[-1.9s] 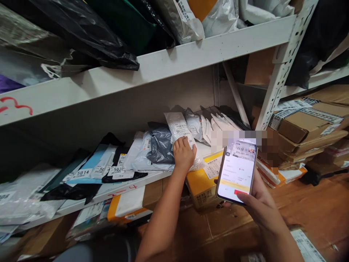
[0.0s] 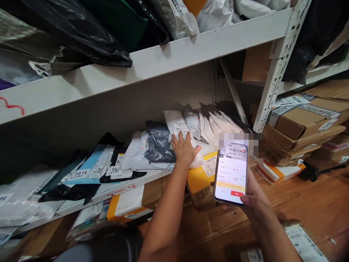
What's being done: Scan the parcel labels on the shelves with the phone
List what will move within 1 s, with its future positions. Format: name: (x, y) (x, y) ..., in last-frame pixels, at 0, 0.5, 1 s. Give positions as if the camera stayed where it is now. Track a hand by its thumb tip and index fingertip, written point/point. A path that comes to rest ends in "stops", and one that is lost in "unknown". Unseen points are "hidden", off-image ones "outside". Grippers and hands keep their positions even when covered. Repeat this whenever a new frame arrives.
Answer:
smartphone: (231, 172) (266, 158) (305, 149)
translucent white mailer with label: (179, 130) (186, 130) hidden
left hand: (197, 146)/(188, 133) (194, 136)/(186, 120) unknown
right hand: (239, 195)/(236, 159) (280, 180)/(264, 145) (325, 172)/(297, 137)

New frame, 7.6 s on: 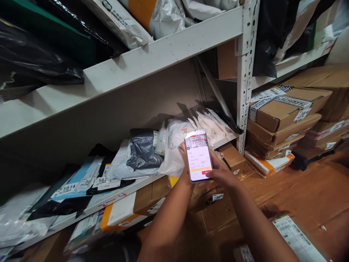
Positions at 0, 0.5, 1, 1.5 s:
smartphone: (198, 156) (228, 159) (236, 156) (232, 161)
right hand: (205, 174)/(198, 145) (228, 177)/(231, 150) (243, 176)/(239, 146) (237, 179)/(233, 151)

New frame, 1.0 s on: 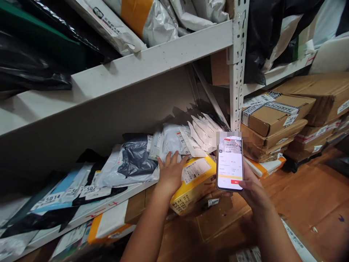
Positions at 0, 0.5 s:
left hand: (179, 178)/(187, 157) (176, 160)/(172, 140)
right hand: (236, 183)/(233, 151) (231, 186)/(227, 156)

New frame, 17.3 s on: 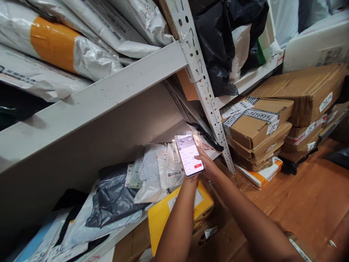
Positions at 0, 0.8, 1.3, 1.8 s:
smartphone: (190, 154) (196, 172) (243, 208) (236, 201)
right hand: (194, 157)/(190, 147) (206, 195)/(196, 158) (266, 239)/(235, 181) (260, 228)/(225, 181)

